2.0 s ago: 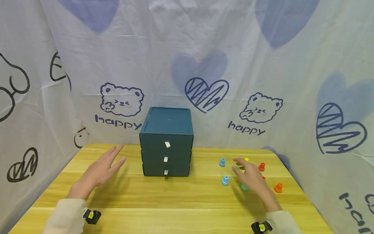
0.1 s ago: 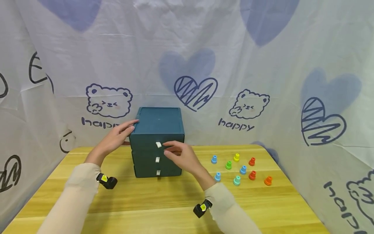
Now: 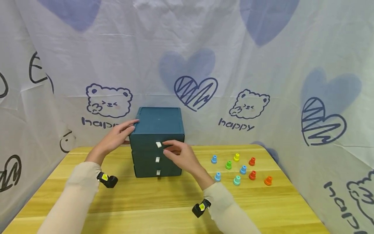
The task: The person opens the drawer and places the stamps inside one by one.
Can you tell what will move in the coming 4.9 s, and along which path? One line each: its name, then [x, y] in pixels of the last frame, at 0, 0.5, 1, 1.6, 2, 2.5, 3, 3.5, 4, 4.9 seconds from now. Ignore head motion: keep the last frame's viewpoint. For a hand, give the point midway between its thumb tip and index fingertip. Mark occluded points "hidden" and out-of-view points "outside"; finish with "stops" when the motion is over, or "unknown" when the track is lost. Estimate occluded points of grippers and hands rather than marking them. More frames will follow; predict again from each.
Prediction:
dark teal drawer with white pull tab: [157, 140] [156, 140] [156, 140] [155, 142] [155, 145] [155, 147] [155, 149] [155, 150] [155, 153] [154, 158]
right hand: [163, 146] [158, 144] [157, 144] [157, 148] [157, 150] [156, 152] [157, 155] [156, 157] [155, 161] [155, 168]

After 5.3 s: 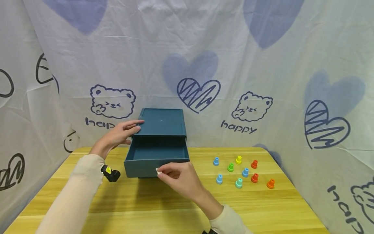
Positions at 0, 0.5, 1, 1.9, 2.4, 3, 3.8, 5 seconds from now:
dark teal drawer with white pull tab: [157, 161] [156, 165] [157, 166] [157, 168] stops
right hand: [157, 171] [157, 175] [158, 177] [159, 180] [159, 182] [169, 182] [201, 172] [220, 171]

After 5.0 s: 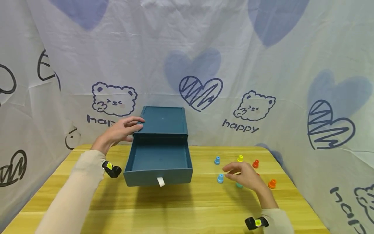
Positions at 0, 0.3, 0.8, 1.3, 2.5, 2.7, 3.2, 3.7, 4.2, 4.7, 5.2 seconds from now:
light blue stamp: [220, 179] [220, 179] [220, 179] [220, 179] [220, 180] [220, 180] [220, 177] [218, 174] [217, 171] [210, 160] [201, 151]
right hand: [221, 170] [221, 170] [221, 169] [220, 171] [218, 175] [218, 175] [218, 173] [216, 170] [215, 166] [209, 157] [200, 149]

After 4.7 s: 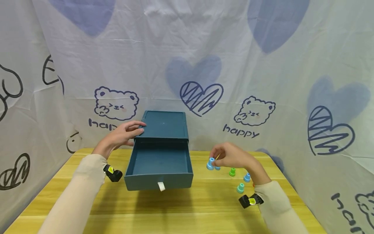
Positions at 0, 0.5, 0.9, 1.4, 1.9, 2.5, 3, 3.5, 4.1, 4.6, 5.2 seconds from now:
light blue stamp: [210, 164] [202, 155] [196, 150] [187, 148] [179, 148] [170, 148] [163, 150] [153, 151] [150, 155] [152, 163] [152, 163]
right hand: [209, 161] [201, 153] [195, 148] [186, 145] [178, 145] [169, 145] [162, 147] [153, 148] [150, 148] [154, 143] [174, 138]

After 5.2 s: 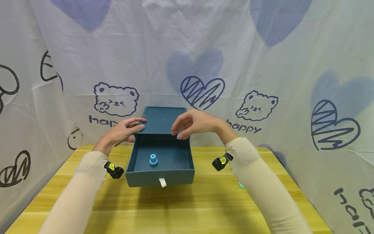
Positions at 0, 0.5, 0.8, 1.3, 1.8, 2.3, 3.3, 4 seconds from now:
right hand: [175, 135] [194, 136] [202, 141] [214, 152] [225, 162] [237, 168] [240, 177] [238, 179]

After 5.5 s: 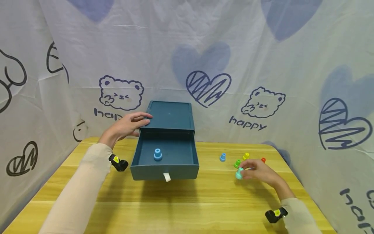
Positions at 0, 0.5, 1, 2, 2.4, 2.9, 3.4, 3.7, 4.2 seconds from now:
mint green stamp: [240, 174] [236, 169] [230, 164] [220, 155] [216, 151] [209, 145] [202, 141] [197, 140] [191, 140]
right hand: [235, 168] [232, 164] [225, 159] [216, 152] [212, 147] [206, 141] [199, 138] [195, 137] [188, 137]

